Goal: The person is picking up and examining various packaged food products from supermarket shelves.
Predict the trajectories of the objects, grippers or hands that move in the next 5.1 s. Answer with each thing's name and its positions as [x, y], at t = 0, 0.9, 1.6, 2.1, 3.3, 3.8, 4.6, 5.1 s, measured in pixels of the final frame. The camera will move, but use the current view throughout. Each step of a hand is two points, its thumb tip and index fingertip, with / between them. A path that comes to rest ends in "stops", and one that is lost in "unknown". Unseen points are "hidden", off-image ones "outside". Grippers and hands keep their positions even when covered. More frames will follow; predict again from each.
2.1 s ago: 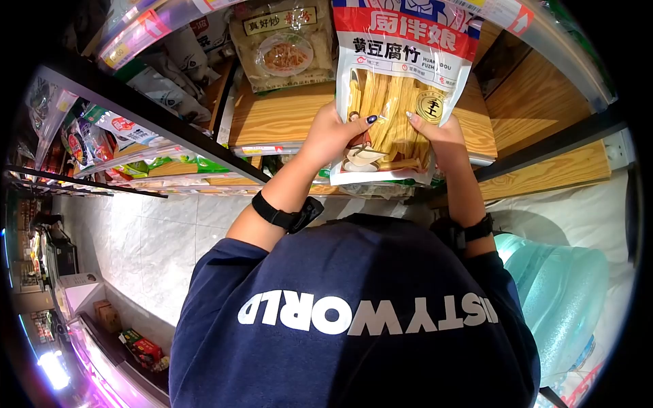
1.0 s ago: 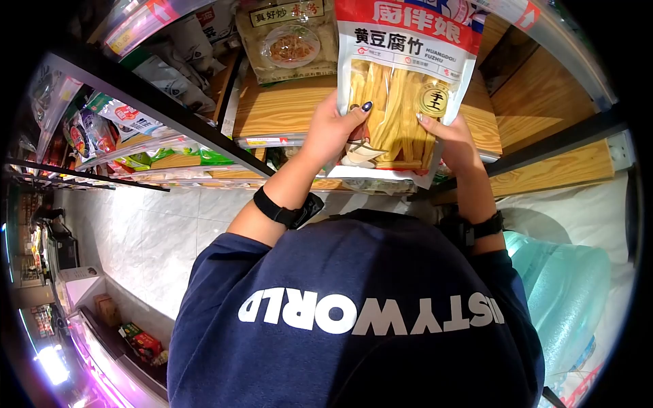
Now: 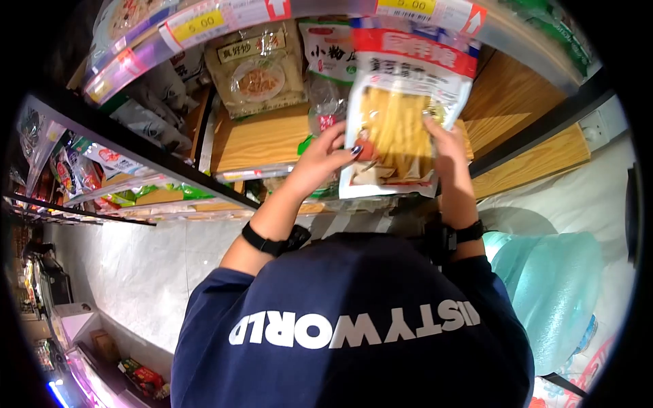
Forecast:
red and white bag of yellow tofu sticks: [402, 112] [434, 114] [433, 115] [433, 117] [437, 124] stops
green-edged rice noodle pack: [256, 69] [259, 78] [263, 84] [258, 91] [260, 167] [265, 179] stops
left hand: [353, 149]/[356, 125] [239, 86]/[229, 87] [241, 94]/[237, 84] [206, 93]/[208, 88] [242, 218]/[220, 178] [249, 214]/[240, 198] stops
right hand: [423, 116]/[423, 116] [411, 121]/[424, 111] [412, 126]/[423, 112] [417, 126]/[427, 110] [308, 164]/[304, 157] [320, 182]/[334, 172] [307, 186]/[304, 175] [307, 183]/[306, 172]

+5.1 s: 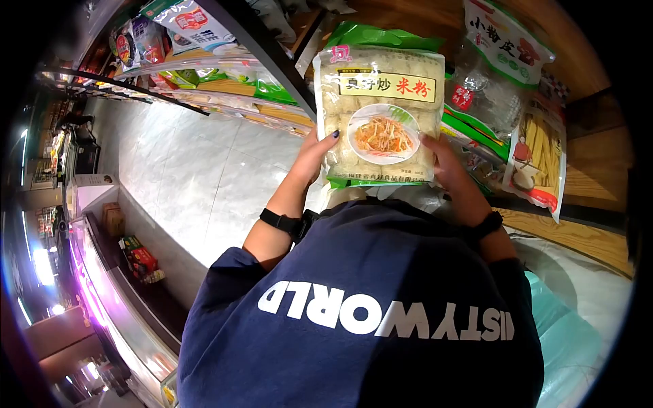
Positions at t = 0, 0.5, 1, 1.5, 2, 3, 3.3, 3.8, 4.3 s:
green-edged rice noodle pack: [380, 112] [380, 112] [383, 109] [385, 111] [390, 48] outside outside [408, 6] [426, 3]
left hand: [338, 137]/[336, 119] [341, 134]/[340, 118] [347, 149]/[341, 118] [349, 151]/[347, 122] [346, 101]/[330, 56] [453, 68]/[447, 34] [464, 74]/[453, 64] outside [418, 16]/outside
right hand: [419, 135]/[416, 123] [419, 137]/[417, 126] [418, 146]/[415, 131] [421, 144]/[418, 127] [439, 96]/[442, 57] [508, 92]/[519, 92] [514, 100]/[520, 95] [507, 104]/[509, 96] [488, 47]/[531, 36]

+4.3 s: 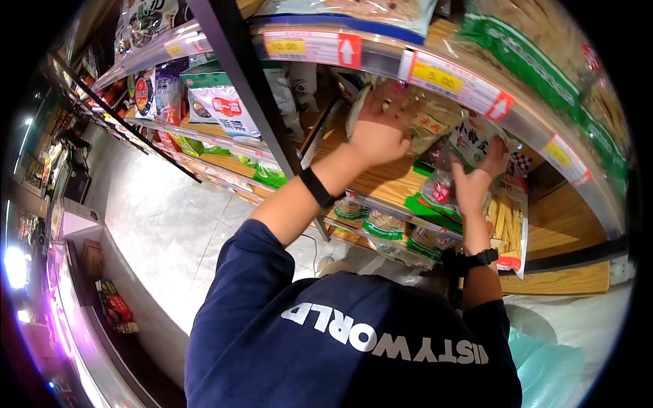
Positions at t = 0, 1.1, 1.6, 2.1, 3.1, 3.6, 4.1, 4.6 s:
green-edged rice noodle pack: [413, 120] [393, 118] [385, 108] stops
white and green seaweed bag: hidden hidden [331, 184] [190, 177] [250, 97] [264, 103] [254, 104] [255, 106]
left hand: [406, 134]/[416, 104] [387, 46]/[382, 30] [295, 207]/[277, 216] [147, 224]/[153, 216] [226, 132]/[219, 117] [228, 100]/[214, 85] [224, 72]/[222, 65] [228, 71]/[246, 71]
right hand: [457, 155]/[491, 139] [408, 130]/[412, 101] [393, 103]/[416, 80] [349, 136]/[360, 111] [234, 143]/[221, 122] [324, 90]/[324, 84] [307, 89]/[294, 79] [308, 92]/[302, 87]

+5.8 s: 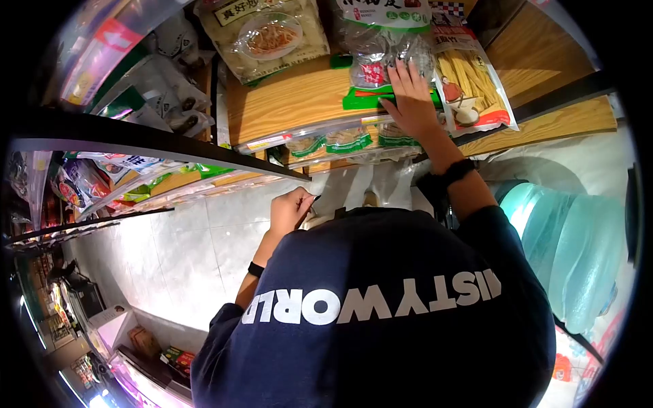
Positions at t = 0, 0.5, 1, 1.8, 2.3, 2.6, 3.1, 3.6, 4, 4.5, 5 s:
left hand: [312, 197]/[308, 200] [295, 230]/[298, 237] [309, 344]/[314, 346] [322, 352]/[325, 350] [290, 351]/[294, 351] [234, 343]/[239, 341] [229, 335]/[232, 337] [188, 293]/[191, 295] [168, 290]/[172, 290] [184, 314]/[187, 316] [134, 279]/[137, 279]
right hand: [386, 97]/[392, 69] [423, 172]/[425, 169] [374, 235]/[379, 235] [344, 242]/[347, 239] [234, 294]/[237, 290] [238, 249]/[243, 248] [240, 261]/[253, 266] [203, 252]/[213, 254] [153, 230]/[159, 231] [117, 210]/[123, 209] [108, 214]/[112, 211]

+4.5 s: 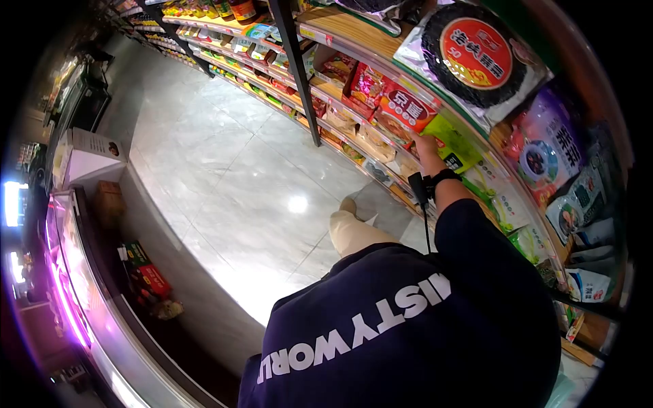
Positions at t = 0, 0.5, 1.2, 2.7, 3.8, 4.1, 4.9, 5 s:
red soup mix packet: [402, 116] [390, 109] [297, 120] [265, 106] [266, 140] [279, 143] [305, 154] [301, 149]
left hand: [294, 299]/[292, 301] [265, 201]/[269, 204] [275, 150]/[293, 143] [261, 123]/[277, 113] [254, 194]/[273, 161] [260, 195]/[280, 160] [282, 206]/[309, 176] [282, 209]/[308, 180]
right hand: [410, 133]/[415, 143] [402, 120]/[409, 127] [308, 144]/[338, 133] [268, 150]/[298, 128] [312, 122]/[288, 101] [324, 135]/[303, 114] [353, 144]/[325, 120] [349, 144]/[320, 118]

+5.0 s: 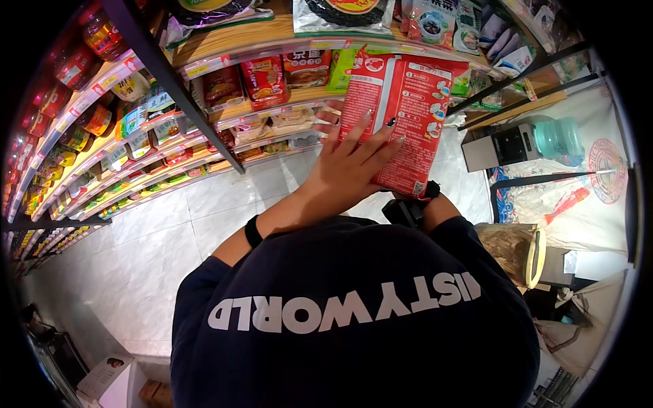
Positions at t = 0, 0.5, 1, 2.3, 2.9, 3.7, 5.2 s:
red soup mix packet: [396, 122] [400, 132] [386, 128] [377, 127] [373, 129] [365, 128] [325, 130]
left hand: [382, 190]/[397, 145] [383, 203]/[399, 157] [370, 195]/[385, 150] [373, 199]/[383, 157] [363, 200]/[381, 162] [366, 198]/[374, 158] [332, 196]/[330, 145]
right hand: [390, 101]/[335, 105] [391, 105]/[333, 110] [393, 110]/[339, 116] [398, 118]/[350, 124] [394, 122]/[350, 127] [386, 122]/[344, 130] [338, 138]/[315, 152]

